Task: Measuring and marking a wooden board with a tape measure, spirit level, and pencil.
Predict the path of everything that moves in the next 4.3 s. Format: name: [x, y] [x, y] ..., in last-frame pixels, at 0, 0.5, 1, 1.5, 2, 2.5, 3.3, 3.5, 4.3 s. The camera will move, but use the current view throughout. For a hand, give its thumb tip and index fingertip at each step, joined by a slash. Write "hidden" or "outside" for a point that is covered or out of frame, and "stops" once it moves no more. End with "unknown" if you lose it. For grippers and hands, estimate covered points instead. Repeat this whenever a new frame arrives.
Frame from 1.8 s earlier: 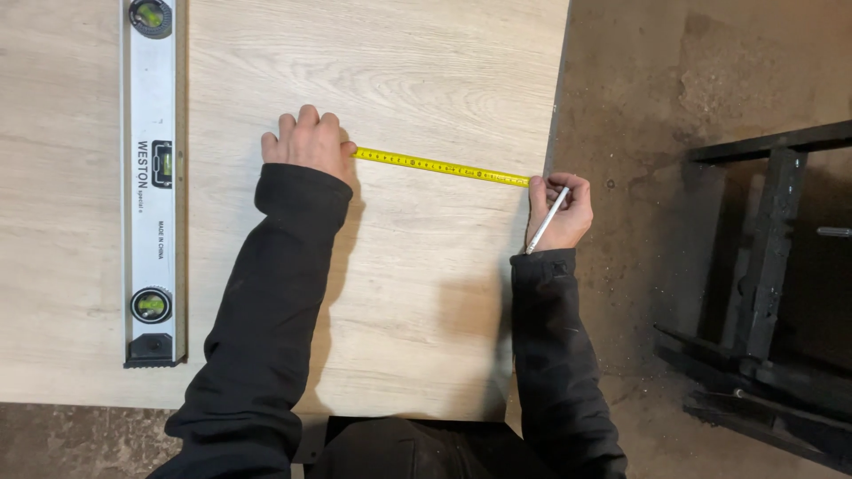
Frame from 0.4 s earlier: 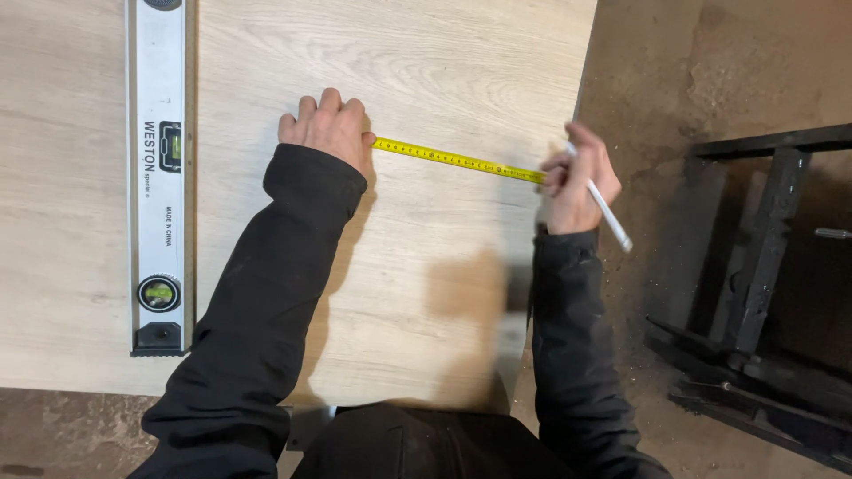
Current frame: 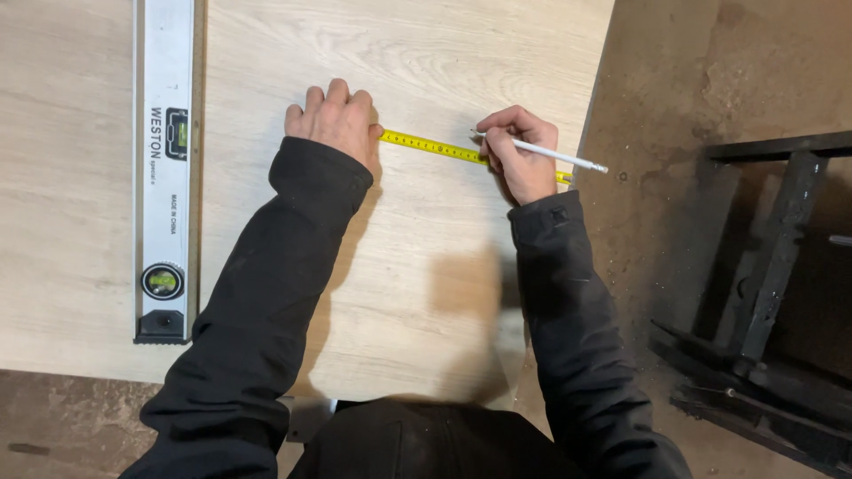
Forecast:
yellow tape measure: [391, 137] [388, 135] [389, 135] [389, 136] [388, 136] [350, 135] [33, 167] stops
silver spirit level: [168, 134] [168, 134] [168, 134] [168, 134] [168, 134] [168, 134] [231, 147] [382, 155] [408, 142]
white pencil: [541, 150] [510, 147] [506, 146] [506, 146] [507, 147] [520, 302] [500, 291] [504, 287] [519, 199]
left hand: [372, 132]/[356, 123] [372, 128]/[359, 122] [373, 129]/[360, 122] [372, 128]/[359, 122] [372, 127]/[361, 122] [336, 131]/[315, 134] [257, 176]/[196, 143] [398, 185]/[348, 119] [415, 181]/[428, 93]
right hand: [488, 131]/[479, 129] [458, 145]/[459, 141] [456, 145]/[455, 140] [457, 146]/[454, 140] [457, 143]/[457, 140] [496, 250]/[499, 248] [468, 253]/[473, 245] [473, 248]/[475, 242] [498, 176]/[487, 156]

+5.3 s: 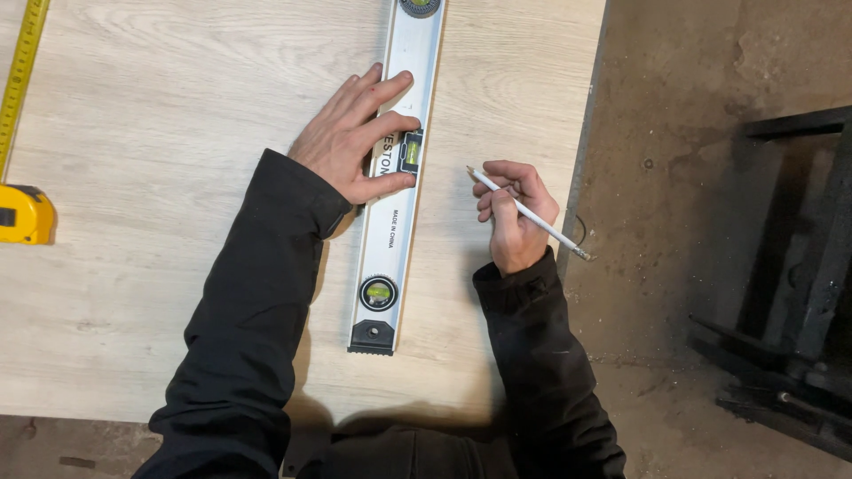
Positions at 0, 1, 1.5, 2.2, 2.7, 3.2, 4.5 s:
white pencil: [528, 213] [521, 205] [520, 205] [517, 204] [517, 197] [493, 120] [474, 107]
right hand: [502, 188]/[489, 168] [490, 184]/[490, 177] [489, 184]/[490, 175] [488, 185]/[488, 176] [489, 179]/[488, 169] [468, 103]/[469, 91] [459, 95]/[457, 74]

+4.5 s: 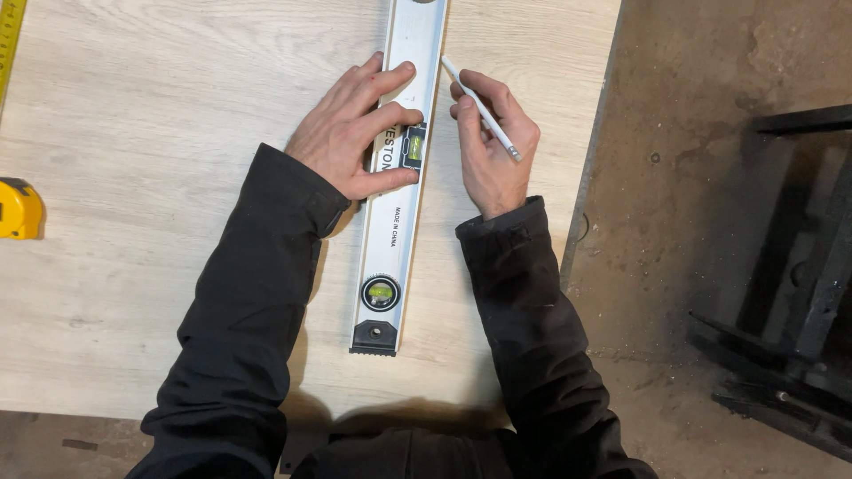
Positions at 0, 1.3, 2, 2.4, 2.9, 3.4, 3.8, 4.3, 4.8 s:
yellow tape measure: [17, 209] [17, 209] [17, 209] [17, 209] [17, 209] [17, 209] [17, 209] [17, 209] outside
silver spirit level: [403, 146] [405, 144] [407, 138] [409, 137] [363, 145] [446, 189] [471, 173] [416, 254] [414, 269]
white pencil: [481, 109] [477, 108] [460, 219] [463, 84] [499, 356] [595, 317] [645, 264] [593, 334] [560, 351]
left hand: [412, 178]/[413, 121] [413, 179]/[414, 120] [410, 175]/[410, 119] [411, 173]/[410, 119] [375, 202]/[357, 150] [469, 267]/[441, 219] [388, 230]/[367, 224] [304, 317]/[291, 317] [69, 221]/outside
right hand: [465, 97]/[463, 74] [464, 95]/[461, 81] [446, 204]/[444, 187] [453, 68]/[455, 51] [484, 348]/[480, 326] [567, 315]/[588, 304] [619, 268]/[635, 254] [554, 346]/[576, 318] [521, 362]/[545, 335]

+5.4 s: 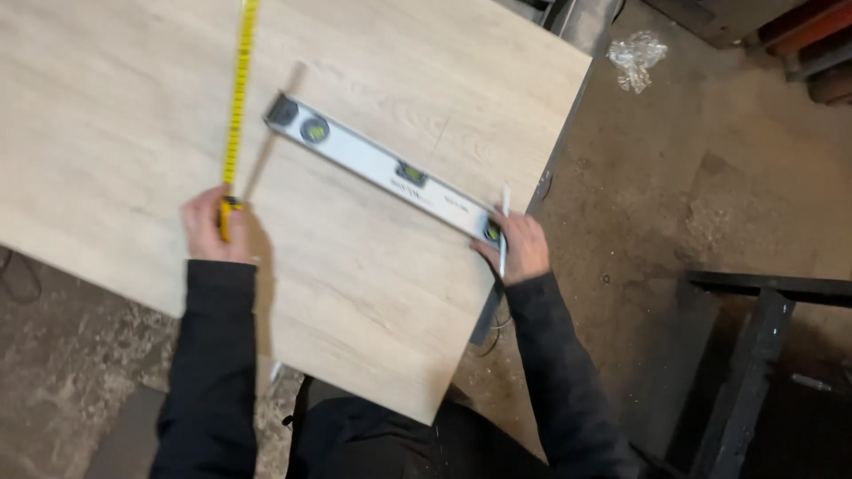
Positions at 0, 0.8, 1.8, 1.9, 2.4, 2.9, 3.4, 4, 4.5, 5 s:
yellow tape measure: [228, 213] [385, 321] [437, 374] [445, 372] [422, 367] [353, 436] [359, 429] [368, 418] [373, 422] [352, 311]
silver spirit level: [406, 181] [294, 234] [294, 234] [294, 234] [294, 234] [328, 259] [280, 248] [321, 319] [279, 430] [279, 430]
white pencil: [505, 233] [546, 338] [527, 257] [530, 245] [522, 194] [474, 322] [425, 307] [435, 309] [426, 256] [482, 107]
left hand: [235, 213]/[222, 188] [386, 313]/[394, 304] [463, 373]/[446, 355] [474, 370]/[452, 350] [434, 356]/[423, 341] [359, 424]/[351, 410] [367, 417]/[363, 402] [365, 414]/[368, 397] [376, 411]/[374, 397] [361, 300]/[350, 296]
right hand: [472, 246]/[491, 214] [529, 336]/[523, 316] [512, 283]/[515, 263] [515, 270]/[517, 251] [511, 217]/[510, 200] [484, 361]/[464, 325] [418, 337]/[405, 309] [432, 337]/[420, 312] [410, 283]/[407, 259] [456, 122]/[461, 104]

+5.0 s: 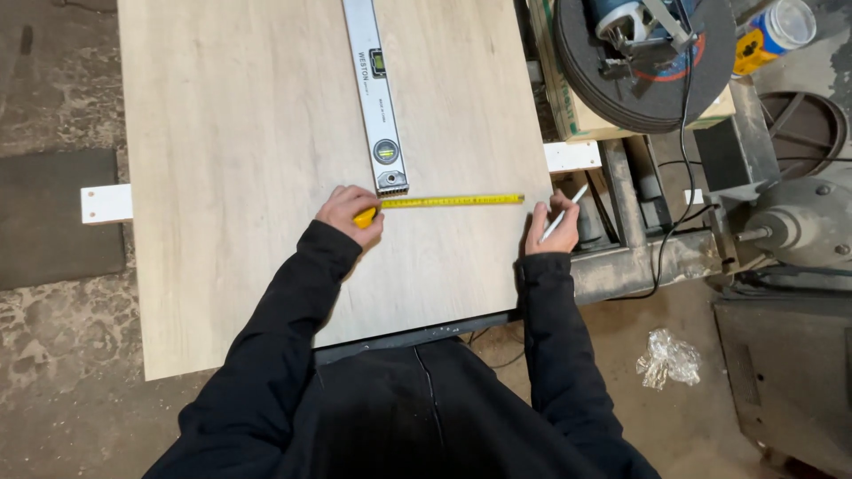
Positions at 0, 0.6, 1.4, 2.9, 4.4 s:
yellow tape measure: [366, 216] [410, 191] [419, 206] [343, 220] [338, 211]
white pencil: [563, 213] [547, 171] [498, 196] [593, 187] [596, 183]
left hand: [379, 216]/[377, 206] [418, 192]/[416, 179] [430, 207]/[428, 190] [354, 222]/[352, 223] [352, 208]/[342, 215]
right hand: [541, 203]/[554, 199] [516, 163]/[542, 154] [475, 189]/[479, 188] [569, 189]/[576, 185] [576, 180]/[583, 175]

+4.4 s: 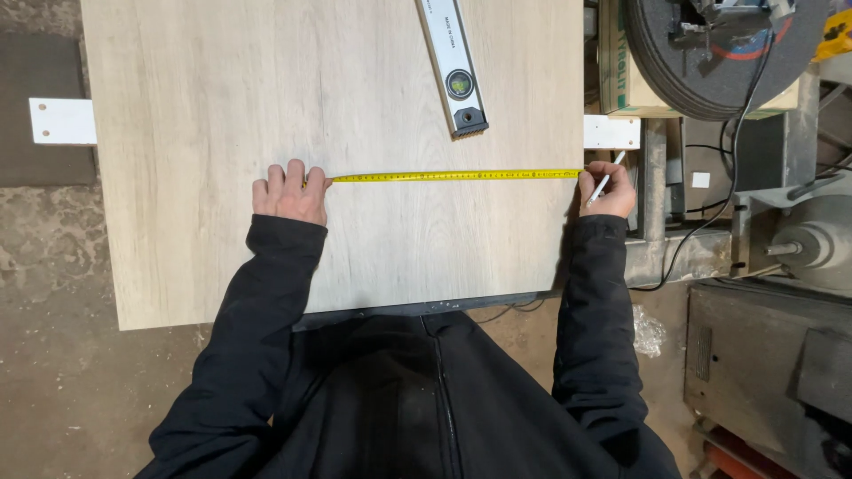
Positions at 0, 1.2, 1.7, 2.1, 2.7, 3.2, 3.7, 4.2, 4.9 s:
yellow tape measure: [310, 180] [307, 171] [303, 166] [300, 164] stops
white pencil: [606, 178] [498, 196] [492, 189] [485, 184] [480, 180] stops
left hand: [324, 180]/[312, 188] [329, 168]/[321, 167] [327, 162]/[319, 161] [325, 160]/[317, 158] stops
right hand: [584, 172]/[593, 168] [463, 187]/[468, 183] [455, 178]/[456, 173] [445, 174]/[450, 169] [441, 170]/[446, 166] stops

